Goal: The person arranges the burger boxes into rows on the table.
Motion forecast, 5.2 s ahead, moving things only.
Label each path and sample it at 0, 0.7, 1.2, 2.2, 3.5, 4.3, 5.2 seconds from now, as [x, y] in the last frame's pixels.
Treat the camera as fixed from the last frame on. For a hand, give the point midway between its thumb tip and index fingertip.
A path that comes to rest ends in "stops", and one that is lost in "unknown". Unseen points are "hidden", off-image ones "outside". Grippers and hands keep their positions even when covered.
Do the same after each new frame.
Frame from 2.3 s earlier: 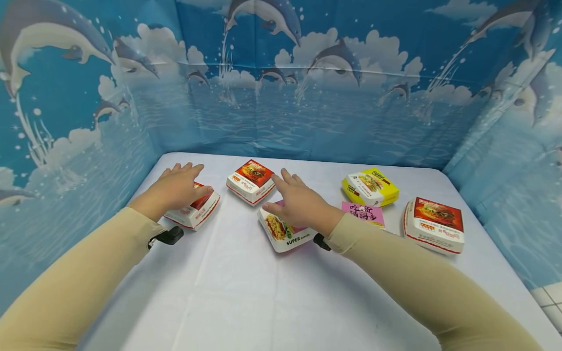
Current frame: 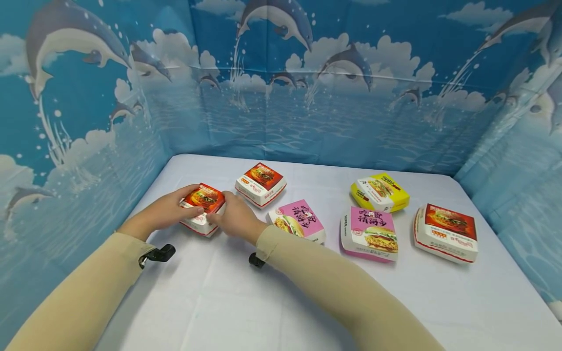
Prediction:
red and white burger box: [204, 209] [217, 218] [226, 226] [234, 232] stops
left hand: [211, 197] [226, 207] [234, 213] [241, 220] [239, 221] stops
right hand: [225, 204] [239, 211] [246, 219] [252, 223] [252, 223] [248, 229] [248, 227]

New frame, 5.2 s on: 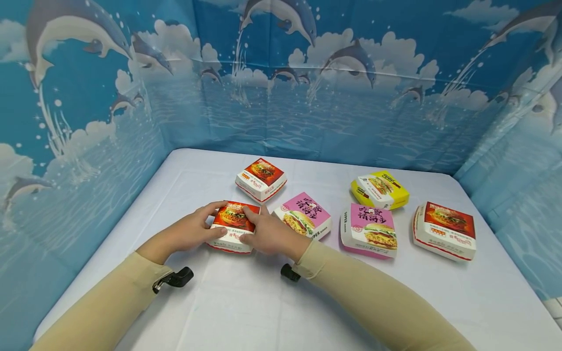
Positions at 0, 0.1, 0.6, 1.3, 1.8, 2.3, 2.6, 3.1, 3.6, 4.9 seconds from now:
left hand: [236, 216] [236, 216] [237, 216] [237, 217] [236, 217] [237, 217] [237, 216] [238, 216] [234, 210] [258, 172]

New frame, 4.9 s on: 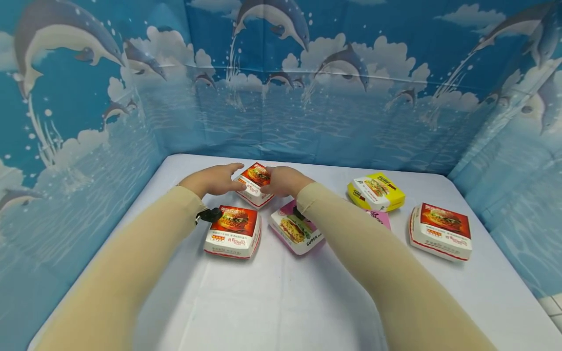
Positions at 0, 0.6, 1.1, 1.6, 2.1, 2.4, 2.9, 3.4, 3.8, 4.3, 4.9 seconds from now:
left hand: [254, 176] [253, 184] [250, 185] [247, 186] [243, 186] stops

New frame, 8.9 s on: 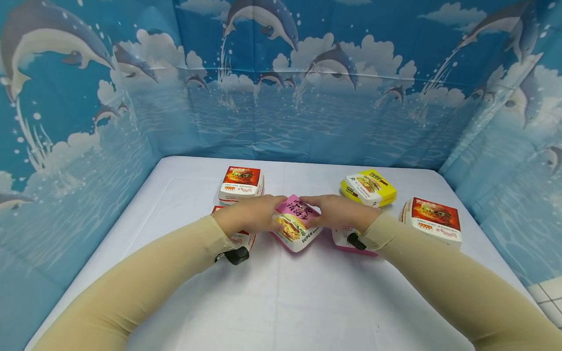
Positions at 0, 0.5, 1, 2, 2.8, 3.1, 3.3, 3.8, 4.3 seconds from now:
pink and white burger box: [295, 222] [296, 223] [296, 223] [296, 223] [299, 211] [301, 203] [302, 199] stops
left hand: [295, 213] [294, 215] [294, 217] [296, 219] [299, 208] [302, 200] [303, 196] stops
right hand: [310, 213] [311, 215] [311, 218] [310, 219] [314, 206] [316, 198] [317, 194] stops

